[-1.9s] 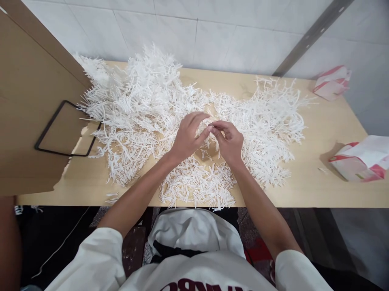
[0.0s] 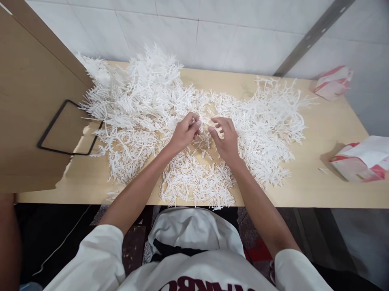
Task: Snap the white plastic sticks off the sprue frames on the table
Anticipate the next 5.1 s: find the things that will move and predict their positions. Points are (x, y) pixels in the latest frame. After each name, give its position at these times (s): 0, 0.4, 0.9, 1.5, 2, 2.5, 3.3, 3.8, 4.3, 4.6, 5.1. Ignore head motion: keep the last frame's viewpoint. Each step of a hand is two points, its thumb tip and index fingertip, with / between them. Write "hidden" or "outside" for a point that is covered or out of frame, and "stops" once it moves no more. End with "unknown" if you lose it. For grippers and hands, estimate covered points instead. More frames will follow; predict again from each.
white plastic sprue frame: (197, 124) (206, 137) (206, 136) (198, 130) (204, 130) (189, 119) (198, 125) (188, 118) (209, 131) (237, 121) (239, 125)
left hand: (201, 122)/(199, 125) (201, 135)/(205, 136) (205, 134)/(207, 137) (203, 131)/(202, 133) (206, 128)/(205, 131) (192, 118)/(191, 120) (198, 120)/(196, 122) (193, 117)/(192, 120) (205, 132)/(217, 128) (209, 129)/(208, 114) (204, 121)/(205, 129)
right hand: (211, 128)/(210, 122) (206, 135)/(206, 141) (207, 133)/(210, 140) (213, 136)/(214, 144) (205, 134)/(203, 133) (211, 132)/(207, 129) (205, 132)/(203, 126) (202, 143)/(205, 149) (205, 133)/(206, 121) (232, 122)/(229, 121) (249, 115)/(241, 116)

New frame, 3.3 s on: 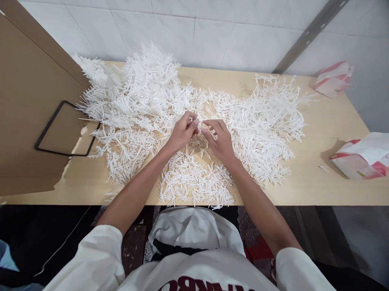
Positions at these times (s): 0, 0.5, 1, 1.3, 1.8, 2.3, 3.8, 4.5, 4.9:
white plastic sprue frame: (197, 124) (186, 117) (208, 130) (236, 119) (238, 123) hidden hidden hidden hidden
white plastic sprue frame: hidden hidden hidden hidden hidden (197, 122) (211, 125) (200, 121) (281, 95)
left hand: (197, 119)/(195, 121) (192, 116)/(191, 119) (204, 131)/(216, 127) (208, 128)/(206, 113) (203, 120)/(204, 128) (197, 116)/(202, 114) (210, 128)/(213, 117) (204, 122)/(210, 115) (186, 116)/(186, 103)
right hand: (204, 131)/(202, 125) (201, 142)/(204, 148) (204, 132)/(205, 120) (231, 120)/(228, 119) (248, 113)/(240, 114) (205, 133)/(210, 123) (214, 129)/(216, 124) (209, 131)/(213, 116) (252, 112)/(270, 92)

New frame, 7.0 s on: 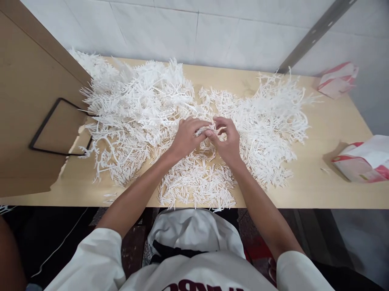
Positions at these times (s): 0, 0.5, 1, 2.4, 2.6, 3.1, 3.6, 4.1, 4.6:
white plastic sprue frame with sticks: (207, 129) (209, 132) (191, 123) (204, 132) (205, 133) (207, 132) (202, 129) (202, 133) (205, 133)
left hand: (212, 130)/(212, 128) (209, 131)/(206, 135) (198, 119)/(196, 126) (213, 133)/(209, 129) (210, 134)/(211, 132) (216, 132)/(216, 136) (213, 131)/(211, 132) (210, 133)/(208, 136) (209, 132)/(208, 131)
right hand: (208, 132)/(213, 121) (212, 128)/(211, 132) (225, 123)/(219, 125) (214, 128)/(212, 129) (213, 130)/(211, 131) (214, 130)/(211, 128) (224, 120)/(218, 119) (216, 127)/(215, 131) (210, 131)/(209, 130)

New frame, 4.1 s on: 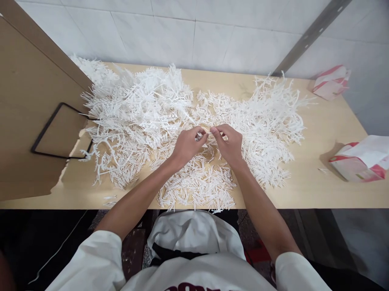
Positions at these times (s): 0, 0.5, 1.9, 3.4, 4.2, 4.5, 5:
white plastic sprue frame with sticks: (200, 135) (203, 135) (208, 139) (195, 126) (211, 135) (210, 133) (210, 132)
left hand: (208, 134)/(206, 138) (207, 134)/(206, 133) (209, 139)/(208, 142) (200, 124)/(202, 124) (217, 144)/(214, 126) (210, 130)/(208, 130) (207, 139)/(212, 135)
right hand: (214, 129)/(212, 133) (208, 133)/(206, 132) (210, 139)/(211, 142) (219, 126)/(214, 123) (219, 127)/(218, 125) (213, 134)/(211, 127) (215, 129)/(217, 127)

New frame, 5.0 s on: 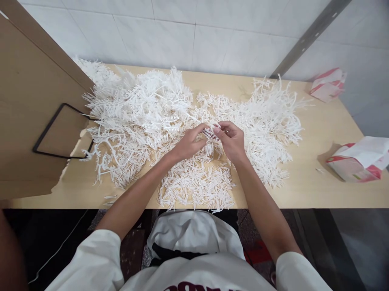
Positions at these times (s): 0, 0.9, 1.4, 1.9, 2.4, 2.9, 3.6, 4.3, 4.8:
white plastic sprue frame with sticks: (210, 133) (209, 129) (205, 134) (209, 132) (204, 133) (202, 135) (201, 135) (205, 129) (203, 132)
left hand: (207, 139)/(212, 135) (214, 133)/(200, 139) (213, 135)/(200, 141) (215, 136)/(198, 141) (209, 135)/(199, 140) (209, 138)/(207, 143) (200, 141)/(205, 123) (210, 130)/(206, 133) (202, 133)/(201, 137)
right hand: (215, 129)/(217, 128) (224, 123)/(218, 122) (215, 127)/(211, 133) (228, 120)/(222, 128) (209, 129)/(207, 133) (216, 126)/(212, 132) (202, 138)/(201, 134) (209, 130)/(210, 129) (206, 134)/(205, 135)

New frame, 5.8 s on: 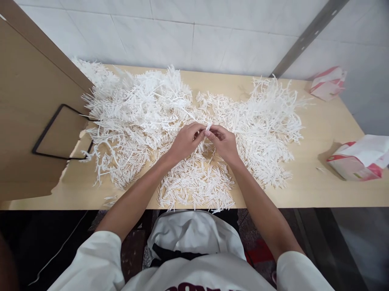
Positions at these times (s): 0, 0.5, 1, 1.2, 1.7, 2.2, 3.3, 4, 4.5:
white plastic sprue frame with sticks: (205, 129) (203, 134) (205, 131) (203, 135) (199, 129) (203, 130) (201, 138) (202, 136) (206, 140)
left hand: (207, 132)/(207, 133) (206, 133)/(205, 137) (204, 132)/(204, 134) (204, 134)/(202, 138) (206, 127)/(208, 128) (207, 133)/(202, 133) (203, 138)/(201, 140) (206, 136)/(206, 137) (203, 138)/(203, 139)
right hand: (208, 132)/(205, 131) (210, 133)/(208, 135) (212, 128)/(207, 129) (207, 133)/(206, 135) (216, 127)/(211, 121) (207, 132)/(210, 121) (208, 133)/(208, 139) (207, 135)/(205, 135) (208, 134)/(213, 142)

